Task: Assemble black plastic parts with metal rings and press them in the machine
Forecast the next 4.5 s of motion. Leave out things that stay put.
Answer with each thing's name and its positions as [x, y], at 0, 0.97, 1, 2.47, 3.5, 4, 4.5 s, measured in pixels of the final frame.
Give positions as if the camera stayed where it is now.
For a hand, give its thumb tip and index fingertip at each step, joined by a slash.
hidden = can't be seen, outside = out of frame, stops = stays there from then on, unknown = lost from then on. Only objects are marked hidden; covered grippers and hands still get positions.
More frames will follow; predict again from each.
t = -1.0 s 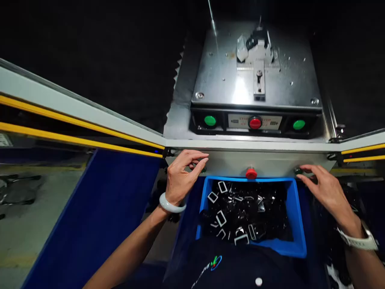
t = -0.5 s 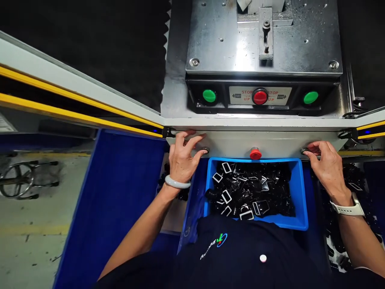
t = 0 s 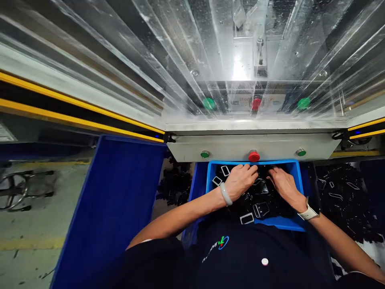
black plastic part with metal ring: hidden [253, 169] [252, 167] outside hidden hidden hidden
black plastic part with rectangular metal ring: [226, 171] [226, 171] [226, 171] [226, 171] [229, 172] [249, 170] [252, 168]
left hand: [254, 175]/[254, 178] [240, 159]/[248, 166] [241, 159]/[249, 166] [222, 67]/[223, 64] [231, 179]/[226, 170] [247, 179]/[247, 170] [241, 165]/[248, 166]
right hand: [269, 176]/[268, 175] [267, 180]/[255, 174] [264, 181]/[251, 175] [323, 172]/[327, 157] [276, 173]/[275, 173] [280, 172]/[279, 174] [280, 174]/[279, 173]

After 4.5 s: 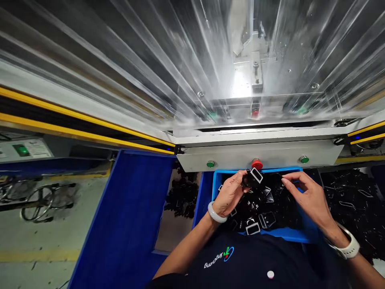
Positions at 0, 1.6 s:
black plastic part with rectangular metal ring: [255, 176] [248, 19]
left hand: [244, 173]/[251, 174] [233, 70]/[231, 67]
right hand: [283, 181]/[283, 180] [323, 178]/[324, 156]

